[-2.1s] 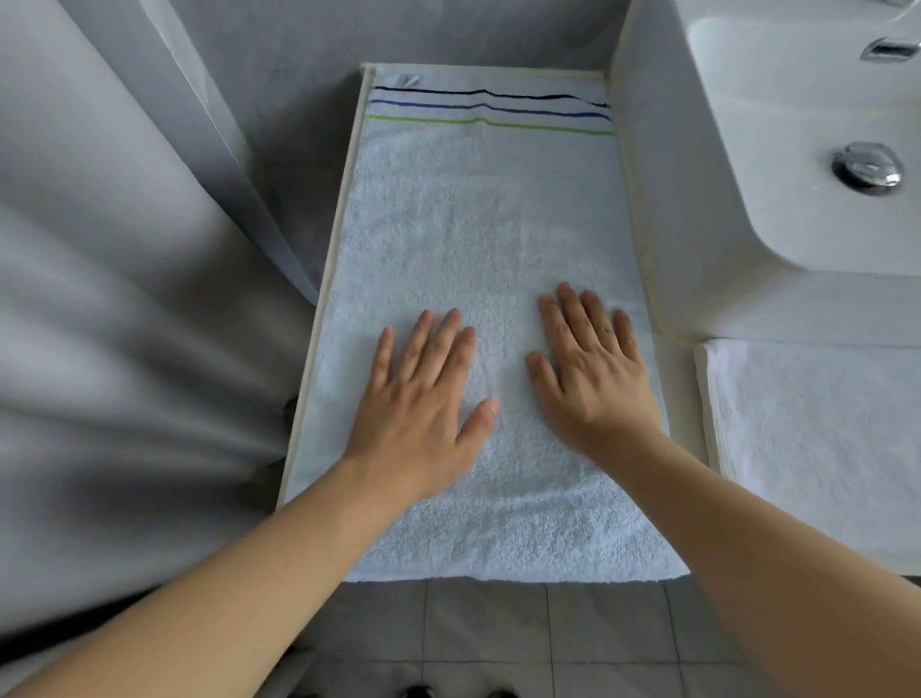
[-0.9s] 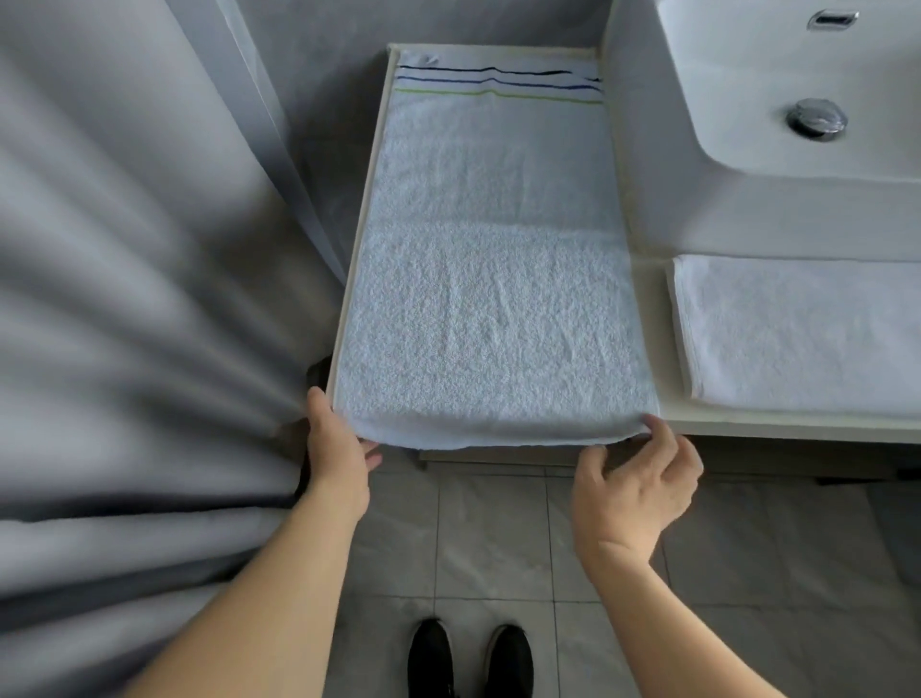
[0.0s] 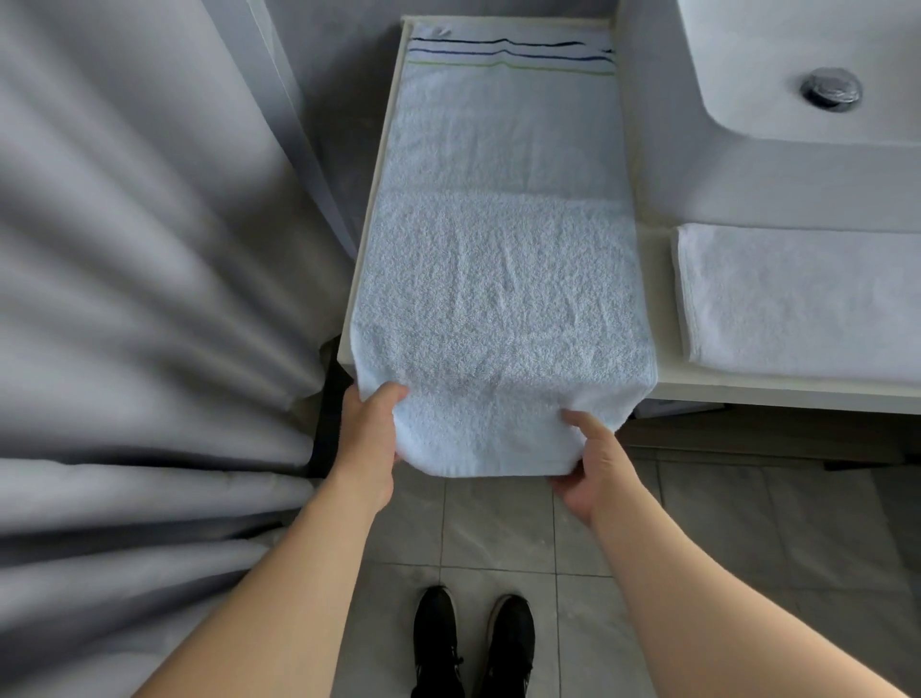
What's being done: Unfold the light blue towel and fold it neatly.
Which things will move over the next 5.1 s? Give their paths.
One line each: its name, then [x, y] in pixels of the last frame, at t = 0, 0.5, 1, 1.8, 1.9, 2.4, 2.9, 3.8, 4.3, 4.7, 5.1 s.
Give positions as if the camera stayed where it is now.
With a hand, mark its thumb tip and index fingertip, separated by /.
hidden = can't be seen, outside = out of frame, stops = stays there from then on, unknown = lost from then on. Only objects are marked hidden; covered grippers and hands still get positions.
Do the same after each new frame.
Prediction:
light blue towel: [504, 252] [503, 231] [503, 194] [505, 135] [509, 128] [513, 156] [503, 165] stops
left hand: [403, 392]/[395, 376] [365, 338]/[339, 323] [364, 199]/[374, 177] [384, 7]/[385, 28] outside/[395, 12] [406, 13]/[407, 38] [395, 10]/[393, 33] [444, 25]/[443, 21] [445, 24]/[445, 19] [446, 10]/[435, 18] [445, 1]/[434, 17]
right hand: [547, 413]/[553, 418] [610, 355]/[617, 364] [622, 182]/[616, 168] outside outside/[625, 0] [605, 21]/[612, 26] [601, 22]/[611, 30] [578, 26]/[584, 22] [581, 30]/[582, 28] [582, 22]/[587, 30] [587, 18]/[590, 29]

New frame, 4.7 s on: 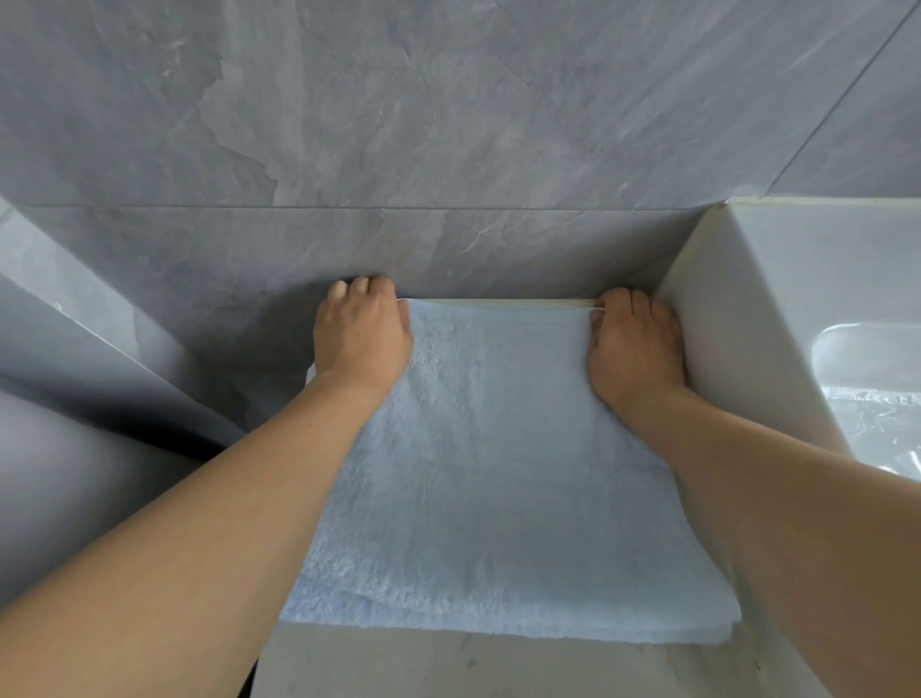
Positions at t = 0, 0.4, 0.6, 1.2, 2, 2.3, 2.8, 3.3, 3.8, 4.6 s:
light blue towel: [501, 463] [502, 458] [503, 456] [480, 452] [463, 468] [457, 479] [458, 498] [476, 491] [483, 496] [490, 510]
left hand: [396, 296]/[381, 298] [393, 291]/[377, 306] [397, 290]/[380, 303] [390, 307]/[355, 292] [333, 594]/[341, 563] [301, 583]/[317, 593] [317, 633]/[260, 625] [369, 493]/[363, 447] [498, 492]/[451, 404] [496, 495]/[453, 408]
right hand: [604, 309]/[608, 308] [611, 306]/[613, 311] [609, 303]/[617, 309] [496, 404]/[495, 351] [409, 437]/[407, 372] [409, 436]/[406, 371] [411, 436]/[407, 370] [591, 402]/[582, 343] [672, 640]/[692, 518] [753, 658]/[723, 565]

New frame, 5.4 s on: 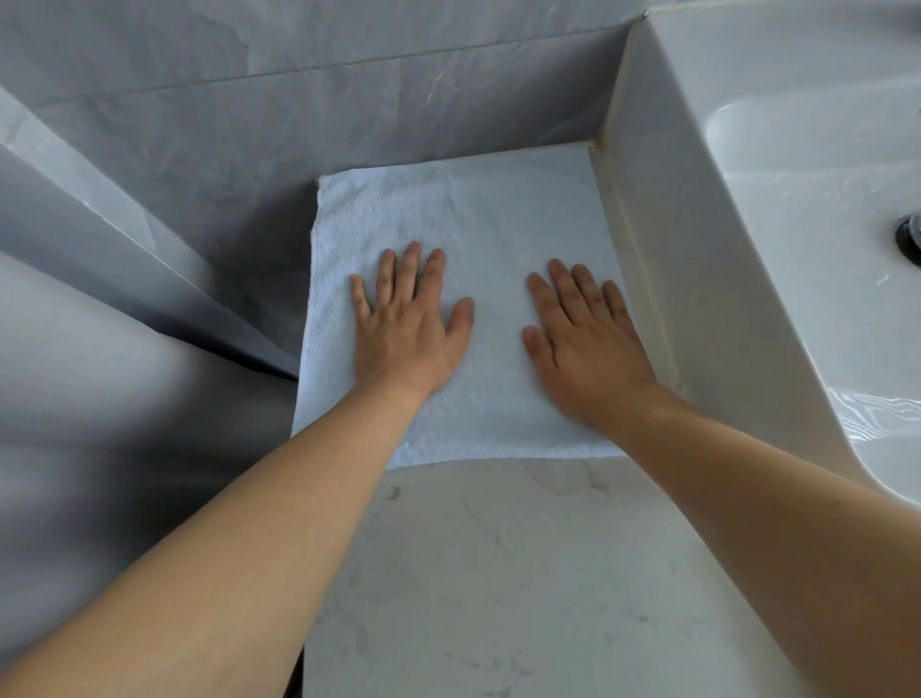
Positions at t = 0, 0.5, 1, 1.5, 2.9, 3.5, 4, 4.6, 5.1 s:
light blue towel: [468, 305] [468, 305] [468, 305] [468, 305] [466, 307] [480, 393] [500, 575] outside [568, 661]
left hand: [462, 298]/[433, 246] [475, 378]/[432, 322] [448, 382]/[413, 324] [401, 408]/[360, 346] [390, 430]/[396, 430] [401, 530]/[406, 541] outside outside [404, 574]/[394, 588]
right hand: [534, 327]/[540, 272] [536, 323]/[540, 269] [549, 374]/[554, 312] [581, 382]/[586, 321] [609, 427]/[581, 410] [646, 535]/[608, 510] outside [818, 695]/[771, 670] [749, 582]/[723, 550]

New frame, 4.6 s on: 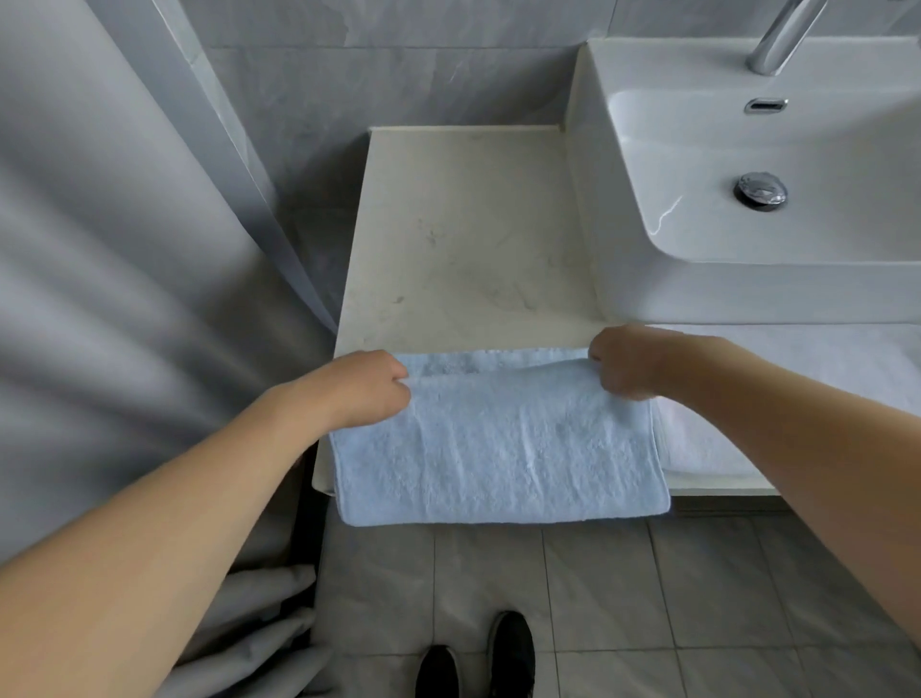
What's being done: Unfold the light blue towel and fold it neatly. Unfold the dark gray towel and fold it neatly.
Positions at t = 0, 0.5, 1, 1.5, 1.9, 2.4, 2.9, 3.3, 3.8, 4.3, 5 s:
left hand: [393, 386]/[380, 392] [400, 338]/[393, 347] [409, 357]/[414, 331] [487, 399]/[469, 343] [425, 384]/[402, 332] [440, 376]/[414, 322] [687, 402]/[680, 349] outside outside outside outside
right hand: [625, 366]/[611, 378] [608, 343]/[599, 338] [569, 349]/[561, 318] [538, 385]/[537, 341] [549, 384]/[563, 336] [555, 374]/[570, 326] [765, 429]/[771, 383] outside outside outside outside

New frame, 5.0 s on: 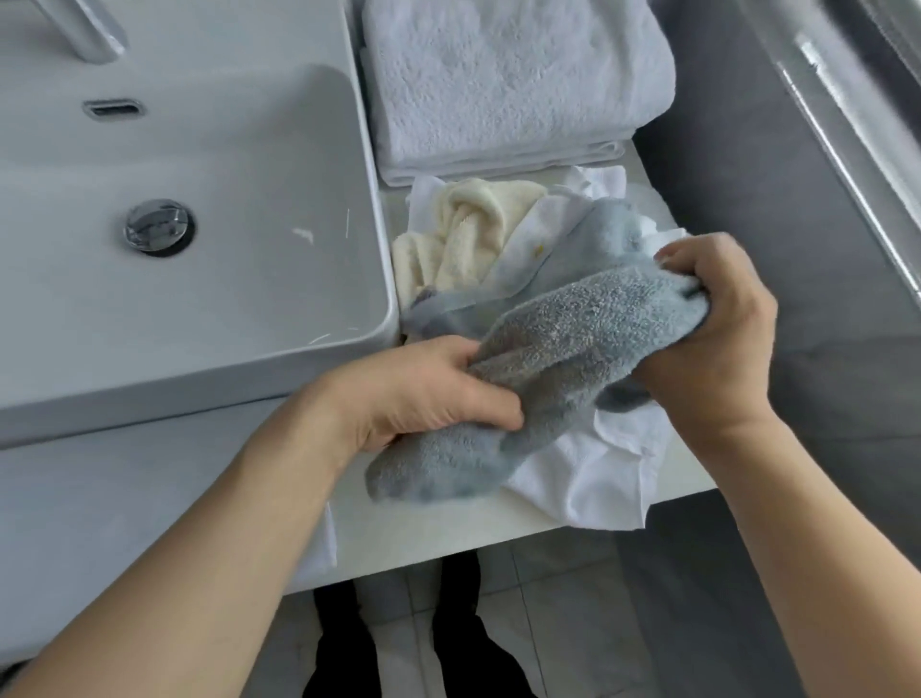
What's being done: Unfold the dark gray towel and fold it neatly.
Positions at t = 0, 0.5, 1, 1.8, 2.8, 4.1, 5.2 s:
dark gray towel: [554, 345] [395, 408] [63, 474] outside outside outside outside
left hand: [524, 423]/[531, 414] [330, 366]/[352, 362] outside outside outside outside outside
right hand: [631, 305]/[656, 286] [479, 404]/[502, 367] [82, 501]/[139, 458] outside outside outside outside

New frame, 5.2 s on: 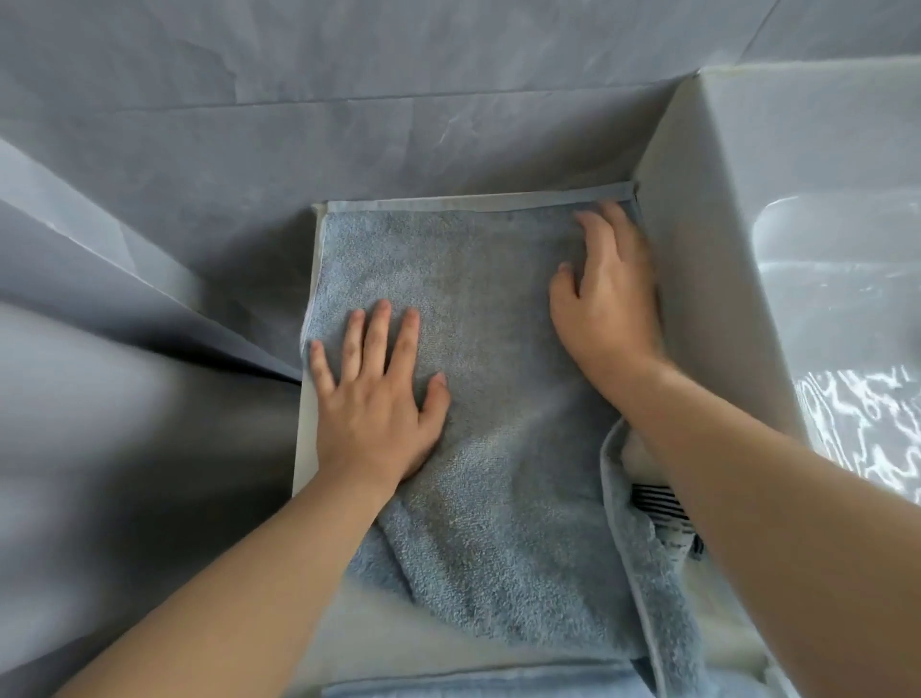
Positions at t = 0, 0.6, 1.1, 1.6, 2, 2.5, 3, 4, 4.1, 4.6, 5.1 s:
dark gray towel: [489, 417] [486, 413] [486, 424] [493, 433] [487, 441] outside outside [512, 607] [517, 602] [495, 515] [491, 493]
left hand: [436, 374]/[407, 312] [361, 407]/[328, 364] [412, 582]/[408, 505] [401, 483]/[416, 465] [437, 567]/[415, 560] [283, 683]/[348, 640] outside [565, 480]/[526, 398] [580, 465]/[532, 384] [434, 360]/[399, 298] [438, 354]/[394, 290]
right hand: [573, 261]/[585, 219] [580, 626]/[654, 488] [622, 517]/[604, 498] [674, 530]/[609, 497] [654, 563]/[674, 503] outside outside [656, 635]/[651, 591] [699, 625]/[691, 578] [544, 319]/[578, 267] [535, 307]/[572, 249]

